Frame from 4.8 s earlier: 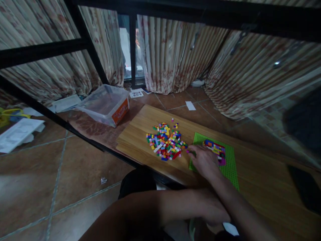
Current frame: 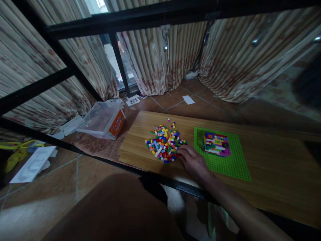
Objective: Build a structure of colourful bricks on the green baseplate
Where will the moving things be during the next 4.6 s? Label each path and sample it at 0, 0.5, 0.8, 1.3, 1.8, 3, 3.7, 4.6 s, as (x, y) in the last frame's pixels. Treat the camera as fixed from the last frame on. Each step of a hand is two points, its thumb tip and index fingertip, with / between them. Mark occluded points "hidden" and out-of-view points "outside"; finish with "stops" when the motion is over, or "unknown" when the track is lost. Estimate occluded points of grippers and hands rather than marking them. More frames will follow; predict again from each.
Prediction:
long red brick: hidden (220, 148) (219, 147) (216, 150) (215, 157) (202, 159) (202, 157) hidden
small white brick: hidden (212, 149) (211, 147) (211, 144) (210, 150) (200, 152) (199, 151) (207, 151)
small green brick: hidden hidden (221, 141) (217, 144) (217, 153) (211, 146) (209, 146) hidden
right hand: (180, 155)/(176, 154) (221, 150)/(218, 150) (220, 150)/(216, 149) (221, 151)/(215, 150) (218, 155)/(214, 158) (216, 147)/(212, 148) (219, 152)/(210, 147) (213, 154)/(208, 150)

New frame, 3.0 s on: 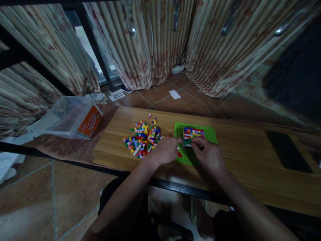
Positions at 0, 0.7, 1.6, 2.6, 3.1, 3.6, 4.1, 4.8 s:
long red brick: (180, 155) (179, 153) hidden (184, 156) (184, 155) (183, 154) (185, 154) (204, 140)
small white brick: (178, 148) (177, 148) (184, 148) (191, 144) (191, 144) (193, 143) (190, 144) (194, 144)
left hand: (177, 149)/(184, 145) (177, 148)/(183, 147) (183, 151)/(188, 142) (180, 154)/(184, 143) (179, 153)/(183, 144) (181, 153)/(183, 144) (180, 151)/(185, 145) (183, 140)/(185, 131)
right hand: (193, 143)/(190, 143) (195, 147)/(188, 143) (189, 150)/(185, 146) (195, 144)/(191, 143) (194, 142)/(194, 143) (194, 141)/(194, 142) (194, 140)/(194, 141) (205, 144)/(202, 142)

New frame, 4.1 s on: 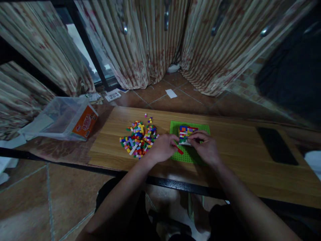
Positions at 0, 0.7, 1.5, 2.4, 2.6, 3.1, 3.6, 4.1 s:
long red brick: (180, 151) (198, 137) (187, 142) (189, 142) (188, 142) (185, 145) stops
left hand: (176, 149)/(181, 143) (178, 138)/(180, 129) (182, 141)/(179, 137) (182, 140)/(179, 137) (183, 140)/(180, 136) (169, 123)/(168, 124) (126, 104)/(129, 106) (108, 104)/(112, 104)
right hand: (189, 138)/(189, 139) (200, 141)/(197, 139) (190, 142)/(188, 142) (193, 140)/(196, 138) (192, 140)/(195, 139) (200, 135)/(201, 137) (168, 160)/(165, 160) (151, 147)/(150, 144)

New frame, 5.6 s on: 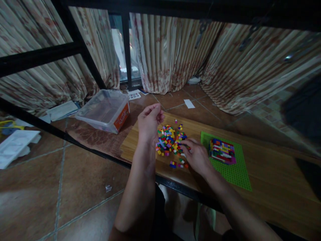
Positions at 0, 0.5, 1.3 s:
right hand: (183, 146)/(179, 145) (167, 143)/(169, 139) (182, 154)/(179, 150)

